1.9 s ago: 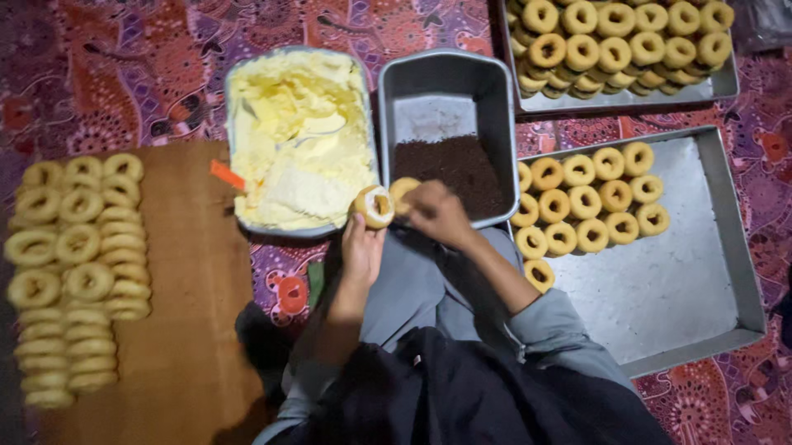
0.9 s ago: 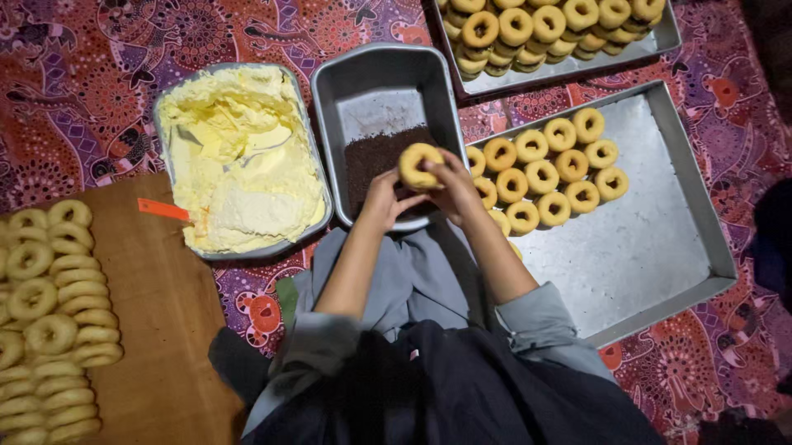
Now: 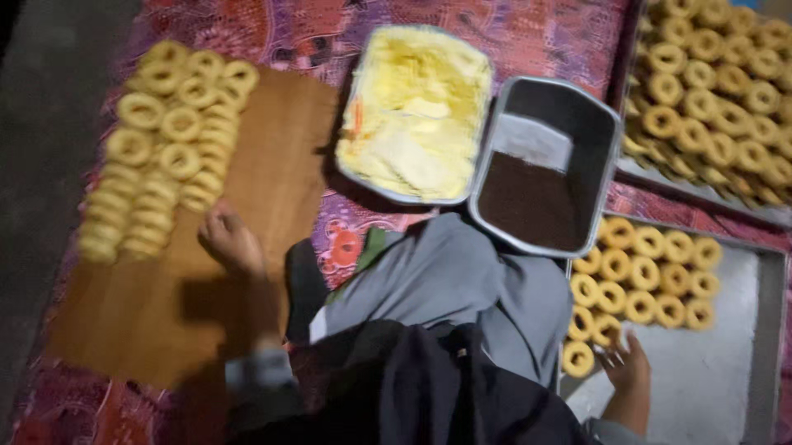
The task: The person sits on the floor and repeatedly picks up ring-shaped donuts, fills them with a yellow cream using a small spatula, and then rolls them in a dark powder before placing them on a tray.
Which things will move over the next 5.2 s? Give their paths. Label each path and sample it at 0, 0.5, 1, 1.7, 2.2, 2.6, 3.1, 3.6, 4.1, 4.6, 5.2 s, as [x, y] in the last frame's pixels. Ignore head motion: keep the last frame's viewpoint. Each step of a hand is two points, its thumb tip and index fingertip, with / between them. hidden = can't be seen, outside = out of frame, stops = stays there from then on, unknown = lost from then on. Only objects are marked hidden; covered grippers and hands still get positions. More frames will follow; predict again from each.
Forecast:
golden ring donut: [129, 146] [117, 149] [162, 148] [360, 215] [401, 161] [416, 159] [427, 198] [522, 199] [536, 170] [621, 247] [626, 329]
golden ring donut: [178, 161] [178, 161] [147, 157] [352, 222] [356, 208] [365, 206] [408, 211] [500, 168] [510, 184] [603, 247] hidden
left hand: [221, 210]/[220, 209] [127, 147]/[107, 147] [168, 164]/[127, 170] [336, 208]/[349, 204] [335, 199]/[354, 189] [347, 203]/[366, 193] [386, 197]/[408, 189] [489, 175]/[485, 171] [492, 174]/[509, 175] [511, 189]/[506, 168] [285, 190]/[282, 184]
right hand: [624, 325]/[619, 325] [618, 278]/[637, 275] [583, 237]/[600, 233] [371, 233]/[375, 211] [395, 190]/[398, 174] [408, 181]/[406, 168] [433, 219]/[432, 203] [528, 208]/[527, 198] [536, 193]/[538, 179] [616, 258]/[612, 252] [638, 325]/[665, 349]

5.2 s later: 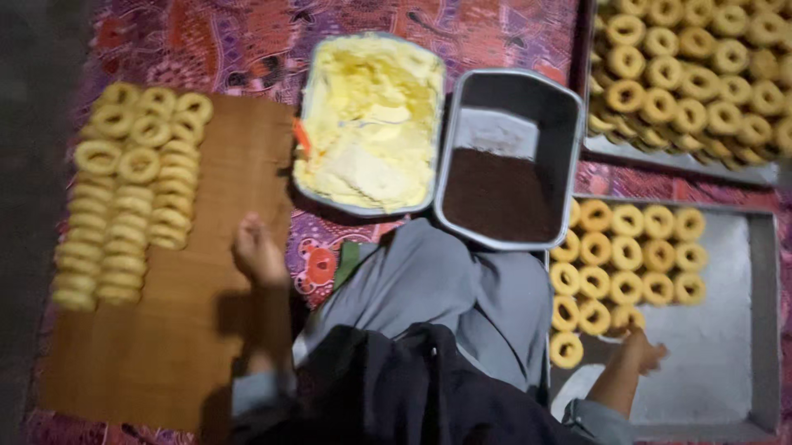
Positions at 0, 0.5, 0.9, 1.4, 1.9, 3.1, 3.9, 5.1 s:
golden ring donut: [627, 320] [604, 321] stops
golden ring donut: [98, 157] [94, 152] [152, 159] [326, 219] [348, 183] [340, 204] [495, 198] [642, 317]
golden ring donut: [139, 164] [136, 166] [133, 168] [318, 226] [326, 226] [336, 225] [466, 174] hidden
left hand: [261, 220]/[258, 214] [122, 160]/[95, 162] [165, 166]/[137, 166] [309, 219]/[309, 214] [302, 215]/[324, 211] [319, 219]/[339, 206] [462, 179]/[459, 172] [383, 217]/[383, 207]
right hand: [638, 315]/[669, 337] [600, 257]/[630, 244] [468, 202]/[479, 184] [346, 226]/[344, 209] [353, 201]/[347, 184] [361, 211]/[355, 198] [505, 204]/[503, 194] [649, 315]/[649, 315]

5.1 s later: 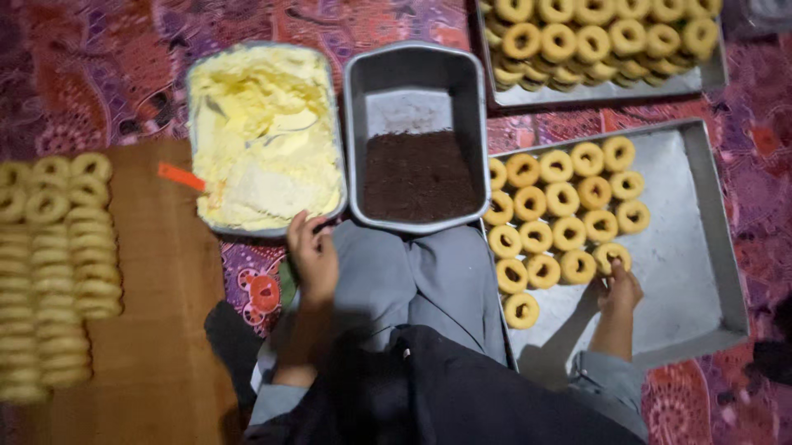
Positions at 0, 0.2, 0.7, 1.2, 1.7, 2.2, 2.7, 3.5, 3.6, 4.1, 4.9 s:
golden ring donut: [6, 204] [6, 204] [6, 204] [120, 234] [232, 263] [258, 259] [259, 267] [355, 219] [373, 197] [387, 179] hidden
golden ring donut: [47, 206] [47, 206] [47, 206] outside [258, 233] [233, 240] [221, 267] [397, 192] [406, 192] [395, 166] [643, 253]
left hand: [324, 230]/[321, 221] [224, 266]/[220, 262] [71, 218]/[45, 237] [33, 211]/outside [251, 261]/[243, 255] [243, 254]/[261, 242] [247, 257]/[267, 240] [349, 212]/[361, 207] [373, 199]/[375, 198] [373, 175]/[387, 167] [371, 201]/[371, 190]
right hand: [618, 254]/[619, 253] [620, 248]/[629, 263] [591, 226]/[609, 221] [505, 199]/[513, 188] [281, 244]/[281, 226] [271, 249]/[260, 234] [266, 255]/[255, 245] [398, 199]/[399, 189] [412, 196]/[414, 188] [409, 186]/[408, 174] [645, 251]/[645, 250]

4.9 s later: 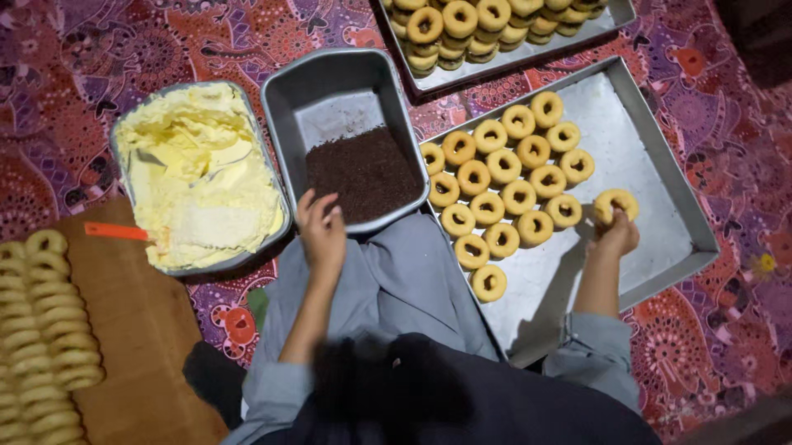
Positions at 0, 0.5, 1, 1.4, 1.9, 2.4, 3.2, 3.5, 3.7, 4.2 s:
golden ring donut: [615, 206] [603, 198] [598, 211] stops
golden ring donut: [78, 377] [78, 377] [78, 377] [90, 377] [296, 322] [272, 302] [245, 281] [247, 275] [243, 286] [246, 277]
golden ring donut: [75, 360] [75, 360] [75, 360] [75, 360] [314, 279] [266, 213] [246, 240] [248, 220] [229, 280] [245, 261]
left hand: [336, 210]/[334, 200] [207, 356]/[198, 354] [121, 365]/[59, 388] [119, 350]/[99, 371] [285, 300]/[290, 295] [255, 298]/[273, 284] [228, 283]/[246, 261] [233, 282]/[249, 260] stops
right hand: [618, 204]/[619, 202] [612, 193]/[644, 211] [486, 195]/[504, 183] [380, 223]/[381, 212] [296, 289]/[293, 269] [263, 242]/[258, 235] [261, 256]/[246, 244] [255, 252]/[241, 242] [255, 275]/[236, 267] [272, 283]/[250, 276]

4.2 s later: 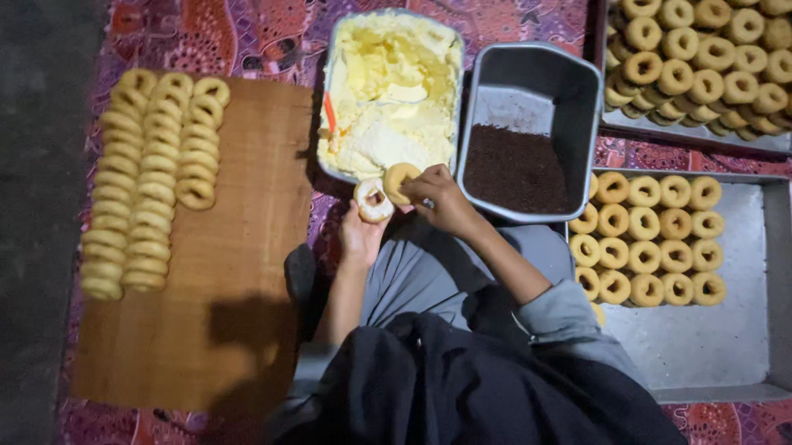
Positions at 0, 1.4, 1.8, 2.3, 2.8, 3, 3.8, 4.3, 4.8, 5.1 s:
golden ring donut: [374, 200] [519, 173] hidden hidden hidden hidden hidden hidden hidden hidden
golden ring donut: [401, 183] [539, 160] [647, 295] [616, 318] [608, 318] stops
golden ring donut: [194, 193] [194, 193] [194, 193] [194, 193] [187, 200] [192, 203] [353, 217] [364, 211] [360, 210] [371, 206]
golden ring donut: [197, 174] [197, 174] [197, 174] [197, 174] [189, 184] [197, 192] [388, 155] [394, 157] [365, 187] [407, 159]
left hand: [354, 201]/[372, 188] [498, 165]/[504, 163] [461, 190]/[458, 168] [247, 256]/[222, 255] [218, 184]/[185, 187] [223, 191]/[212, 203] [331, 209]/[353, 202] [342, 207]/[360, 198] [344, 204]/[363, 191] [346, 205]/[368, 192]
right hand: [408, 216]/[397, 199] [543, 171]/[545, 161] [640, 301]/[643, 295] [617, 310]/[616, 312] [551, 211]/[571, 201] [457, 208]/[464, 194] [387, 183]/[386, 168] [387, 184]/[382, 169] [384, 199]/[378, 186] [396, 186]/[393, 172]

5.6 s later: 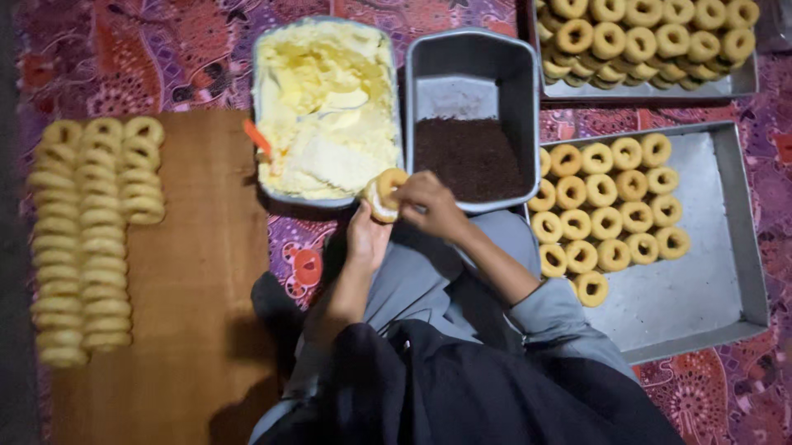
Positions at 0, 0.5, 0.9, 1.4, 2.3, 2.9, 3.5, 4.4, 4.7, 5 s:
golden ring donut: [380, 204] [441, 163] [443, 173] [601, 225] hidden hidden hidden hidden hidden hidden
golden ring donut: [392, 188] [485, 163] [460, 156] [613, 229] [620, 302] stops
golden ring donut: [106, 340] [106, 340] [106, 340] [106, 340] [110, 343] [341, 289] [317, 237] [318, 236] [329, 231] [365, 218]
golden ring donut: [106, 324] [106, 324] [106, 324] [106, 324] [111, 327] [351, 262] [315, 199] [309, 213] [321, 218] [373, 201]
left hand: [361, 201]/[377, 186] [446, 171]/[438, 166] [430, 169]/[446, 161] [436, 173]/[424, 155] [135, 306]/[105, 331] [348, 270]/[333, 262] [299, 227]/[321, 216] [307, 227]/[329, 210] [314, 224]/[332, 207] [349, 213]/[362, 197]
right hand: [409, 199]/[406, 185] [498, 167]/[489, 156] [474, 168]/[481, 147] [617, 240]/[612, 234] [618, 242]/[658, 241] [352, 249]/[355, 232] [340, 217]/[329, 206] [340, 224]/[330, 211] [358, 223]/[343, 209] [398, 215]/[390, 201]

